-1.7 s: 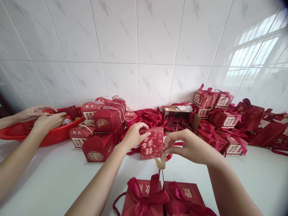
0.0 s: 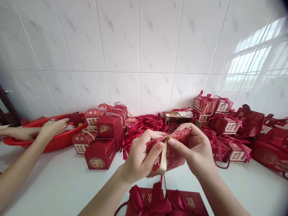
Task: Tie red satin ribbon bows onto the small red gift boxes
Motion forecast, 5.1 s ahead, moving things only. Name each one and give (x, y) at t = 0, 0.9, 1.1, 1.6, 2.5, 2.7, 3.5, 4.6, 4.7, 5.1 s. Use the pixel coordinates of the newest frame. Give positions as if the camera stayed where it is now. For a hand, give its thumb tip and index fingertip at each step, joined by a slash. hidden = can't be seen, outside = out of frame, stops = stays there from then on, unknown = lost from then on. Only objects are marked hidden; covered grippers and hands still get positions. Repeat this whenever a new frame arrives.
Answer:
red patterned gift bag with strap handle: (169, 151) (173, 145) (173, 142) (170, 136) (168, 141) (168, 141) (167, 142) (166, 143) (166, 143) (163, 141)
left hand: (162, 143)/(166, 139) (152, 139)/(154, 150) (152, 135)/(155, 137) (141, 124)/(133, 119) (149, 146)/(163, 146) (155, 142)/(162, 142) (154, 145)/(163, 144) (154, 148)/(160, 151) (156, 153)/(161, 151) (154, 145)/(162, 145)
right hand: (169, 139)/(176, 130) (173, 137)/(184, 135) (179, 136)/(192, 136) (168, 147)/(178, 147) (167, 149)/(176, 147) (167, 149)/(176, 148) (165, 153)/(174, 150) (165, 153)/(174, 151) (165, 152)/(174, 150) (165, 146)/(175, 148)

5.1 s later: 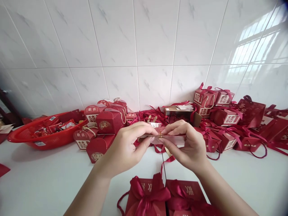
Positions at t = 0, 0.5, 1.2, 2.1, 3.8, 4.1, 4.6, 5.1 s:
red patterned gift bag with strap handle: (161, 134) (163, 130) (164, 130) (166, 130) (252, 158) (283, 115) (270, 113) (257, 112)
left hand: (152, 139)/(160, 138) (155, 144)/(163, 135) (158, 153)/(166, 146) (172, 130)/(170, 126) (140, 165)/(139, 160) (141, 166)/(139, 160) (142, 168)/(141, 162) (140, 169)/(141, 163)
right hand: (163, 139)/(172, 141) (167, 140)/(174, 148) (172, 143)/(176, 156) (172, 135)/(184, 130) (260, 157)/(275, 164) outside unknown

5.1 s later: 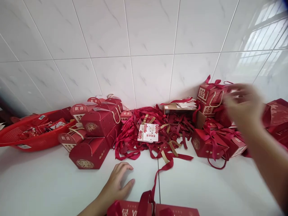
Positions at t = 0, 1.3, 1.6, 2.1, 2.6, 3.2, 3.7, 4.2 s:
white tag cards with red characters: (148, 133) (159, 120) (194, 106) (200, 106) (207, 106) (184, 100) (180, 101) (193, 89)
left hand: (131, 179)/(133, 172) (160, 135)/(159, 133) (131, 126)/(134, 123) (136, 123)/(137, 122) (143, 127)/(140, 121) (142, 123)/(138, 118) (139, 116)/(139, 115) (137, 112)/(139, 108)
right hand: (221, 92)/(216, 91) (164, 118)/(163, 111) (198, 106)/(200, 98) (204, 106)/(207, 100) (210, 105)/(214, 103) (193, 102)/(182, 101) (180, 100)/(179, 97) (195, 88)/(196, 86)

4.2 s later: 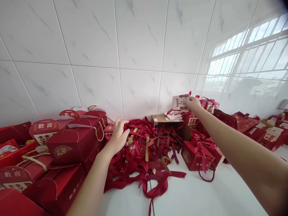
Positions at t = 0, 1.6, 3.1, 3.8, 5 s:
white tag cards with red characters: (181, 103) (175, 114) stops
left hand: (128, 128)/(129, 123) (119, 141)/(119, 132) (127, 135)/(125, 133) (146, 135)/(146, 124) (131, 138)/(135, 137)
right hand: (182, 103)/(183, 101) (179, 119)/(176, 107) (150, 141)/(151, 141) (143, 142)/(141, 139) (148, 129)/(144, 134)

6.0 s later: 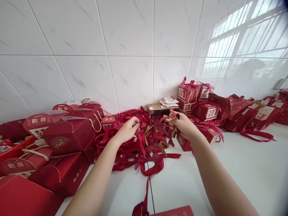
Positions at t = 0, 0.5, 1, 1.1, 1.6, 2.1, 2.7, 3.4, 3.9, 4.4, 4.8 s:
bunch of red and tan handle straps: hidden (166, 141) hidden hidden hidden (154, 134) (144, 133) (149, 133) (161, 116) (162, 122) (162, 122)
left hand: (142, 127)/(143, 129) (142, 145)/(141, 145) (131, 123)/(132, 119) (133, 121)/(134, 120) (144, 116)/(144, 111) (145, 116)/(146, 115) (137, 114)/(135, 114) (147, 132)/(148, 129) (120, 125)/(117, 120) (127, 135)/(126, 127) (123, 128)/(120, 129)
right hand: (165, 120)/(169, 119) (163, 143)/(162, 141) unknown

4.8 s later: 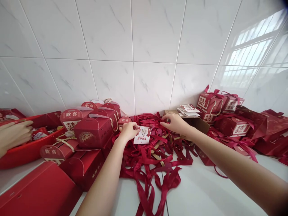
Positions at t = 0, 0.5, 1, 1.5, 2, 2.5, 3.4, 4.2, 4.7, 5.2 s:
white tag cards with red characters: (143, 135) (151, 114) (187, 111) (191, 107) stops
red satin ribbon: hidden hidden hidden hidden hidden (174, 134) (177, 181) (175, 183) stops
dark red handle strap: hidden hidden hidden hidden hidden hidden hidden hidden (133, 129) (127, 113)
left hand: (140, 129)/(137, 130) (144, 115)/(139, 116) (134, 112)/(132, 106) (147, 133)/(148, 130) (149, 142)/(148, 139) (138, 121)/(138, 120) (164, 136)/(165, 124) (139, 126)/(141, 113) (136, 129)/(134, 127) (125, 112)/(126, 114)
right hand: (161, 123)/(162, 121) (152, 117)/(151, 114) (196, 110)/(190, 107) (180, 125)/(175, 120) (169, 132)/(167, 134) (176, 126)/(174, 126) (164, 133)/(160, 134) (184, 121)/(186, 119) (185, 121)/(186, 115) (184, 120)/(182, 115)

